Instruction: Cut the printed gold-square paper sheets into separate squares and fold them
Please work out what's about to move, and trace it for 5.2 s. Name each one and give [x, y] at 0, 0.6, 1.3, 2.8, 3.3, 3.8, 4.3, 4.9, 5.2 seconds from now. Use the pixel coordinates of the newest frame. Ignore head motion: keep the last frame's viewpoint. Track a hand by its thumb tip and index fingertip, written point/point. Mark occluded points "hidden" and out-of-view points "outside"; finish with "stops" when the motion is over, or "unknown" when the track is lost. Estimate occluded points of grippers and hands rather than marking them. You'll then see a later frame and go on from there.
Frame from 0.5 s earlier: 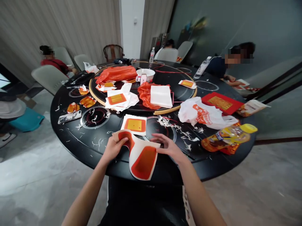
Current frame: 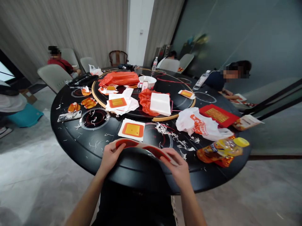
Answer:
white paper sheet with orange-gold squares: [141, 147] [150, 148] [147, 162] [145, 159] [145, 158] [145, 158] [145, 158] [145, 156] [145, 155]
left hand: [125, 144]/[127, 141] [132, 145]/[134, 144] [136, 173]/[145, 162] [136, 165]/[129, 175] [135, 165]/[129, 175] [135, 164]/[130, 176] [135, 164]/[129, 174] [139, 164]/[141, 158] [151, 186]/[154, 166]
right hand: [160, 156]/[160, 152] [166, 150]/[161, 149] [166, 176]/[151, 169] [158, 159]/[158, 165] [157, 158]/[159, 164] [157, 158]/[159, 164] [157, 157]/[160, 164] [158, 157]/[156, 157] [160, 156]/[157, 156]

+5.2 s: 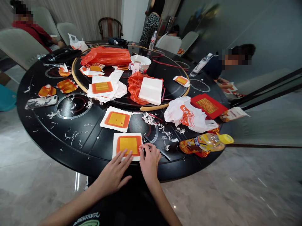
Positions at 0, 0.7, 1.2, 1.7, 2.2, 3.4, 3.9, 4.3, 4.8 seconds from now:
white paper sheet with orange-gold squares: [128, 146] [128, 164] [127, 160] [122, 152] [123, 152] [123, 152] [118, 157] [117, 161] [117, 160]
black utility knife: [159, 151] [159, 151] [159, 151] [151, 141] [151, 150] [144, 146] [142, 151] [143, 156] [142, 155]
left hand: [130, 175]/[135, 157] [122, 182]/[128, 173] [117, 166]/[127, 164] [121, 136]/[124, 136] [132, 144]/[134, 141] [133, 148]/[138, 143] [134, 166]/[138, 147] [132, 172]/[140, 156] unknown
right hand: [142, 147]/[140, 146] [137, 183]/[131, 171] [143, 170]/[134, 165] [150, 142]/[153, 140] [157, 151]/[154, 149] [148, 144]/[145, 145] [143, 152]/[141, 151] [146, 156]/[142, 157] [146, 155]/[142, 156]

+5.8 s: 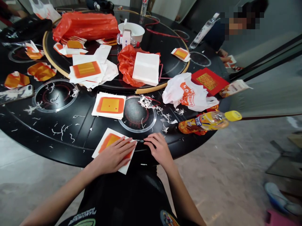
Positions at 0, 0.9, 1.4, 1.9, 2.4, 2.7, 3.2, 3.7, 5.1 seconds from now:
black utility knife: [142, 141] [140, 140] [136, 139] [133, 139] [132, 141] [127, 139] [127, 140] [126, 139] [130, 122]
left hand: [130, 159]/[138, 144] [128, 158]/[135, 144] [127, 158]/[134, 145] [127, 159]/[130, 141] [126, 163]/[130, 145] [126, 162]/[130, 145] [123, 161]/[124, 141] [122, 161]/[124, 140] [120, 167]/[122, 142]
right hand: [145, 140]/[143, 141] [142, 139]/[139, 140] [138, 137]/[136, 139] [136, 137]/[134, 139] [135, 139]/[131, 141] [130, 136]/[127, 138] [130, 137]/[128, 138] [129, 135]/[127, 137] [134, 122]/[133, 123]

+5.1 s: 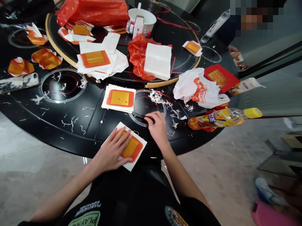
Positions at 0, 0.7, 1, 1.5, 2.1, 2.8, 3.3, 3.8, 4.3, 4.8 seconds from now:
white paper sheet with orange-gold squares: [126, 146] [128, 147] [136, 109] [128, 98] [119, 91] [122, 92] [123, 92] [127, 93] stops
black utility knife: [141, 116] [161, 120] stops
left hand: [132, 161]/[133, 136] [111, 145]/[127, 138] [121, 109]/[119, 105] [124, 108]/[120, 115] [116, 100]/[112, 102] [118, 100]/[115, 102] [120, 100]/[117, 102] stops
right hand: [145, 116]/[143, 118] [134, 147]/[127, 139] [141, 114]/[139, 118] [129, 117]/[131, 115] [136, 115]/[135, 115] [129, 109]/[129, 114] [129, 109]/[127, 113] [125, 105]/[125, 113] [124, 107]/[123, 114] [124, 107]/[122, 113]

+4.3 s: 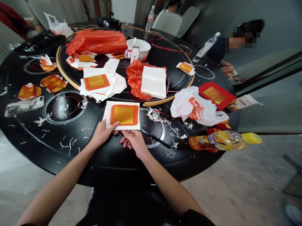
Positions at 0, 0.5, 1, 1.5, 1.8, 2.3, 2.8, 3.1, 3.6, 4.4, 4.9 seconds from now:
white paper sheet with orange-gold squares: [124, 116] [123, 115] [115, 113] [118, 114] [119, 116] [120, 115] [120, 115] [120, 115] [120, 115] [125, 116] [129, 117]
stack of gold-square papers: [105, 117] [105, 117] [105, 117] [105, 117] [105, 117] [105, 117] [105, 117] [105, 117] [105, 117] [124, 120] [128, 121]
left hand: [120, 123]/[117, 124] [120, 122]/[117, 124] [110, 119]/[107, 119] [110, 121]/[106, 119] [113, 122]/[106, 115] [112, 120]/[105, 107] [118, 129]/[116, 116] [117, 127]/[115, 115] [115, 124]/[115, 114] [121, 128]/[122, 117] [121, 129]/[125, 119]
right hand: [121, 129]/[120, 135] [121, 129]/[120, 134] [150, 135]/[147, 139] [153, 117]/[150, 112] [152, 96]/[151, 89] [152, 94]/[150, 90] [153, 94]/[150, 90] [155, 88]/[152, 89] [156, 87]/[153, 88] [157, 88]/[152, 87] [152, 93]/[149, 91]

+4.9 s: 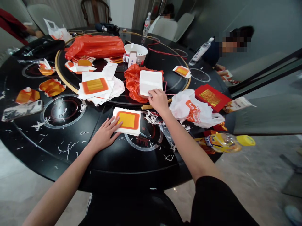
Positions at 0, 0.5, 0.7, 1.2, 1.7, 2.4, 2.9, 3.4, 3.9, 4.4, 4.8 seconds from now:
white paper sheet with orange-gold squares: [151, 82] [151, 83] [151, 83] [151, 83] [151, 82] [162, 129] [139, 157] [142, 166] [146, 173] [143, 199] [143, 192]
right hand: [149, 96]/[146, 94] [146, 97]/[144, 97] [146, 96]/[144, 97] [146, 95]/[145, 97] [149, 94]/[146, 91] [176, 127]/[177, 125] [160, 160]/[158, 155] [156, 169]/[153, 164] [163, 176]/[159, 166] [157, 206]/[146, 196] [158, 181]/[154, 177]

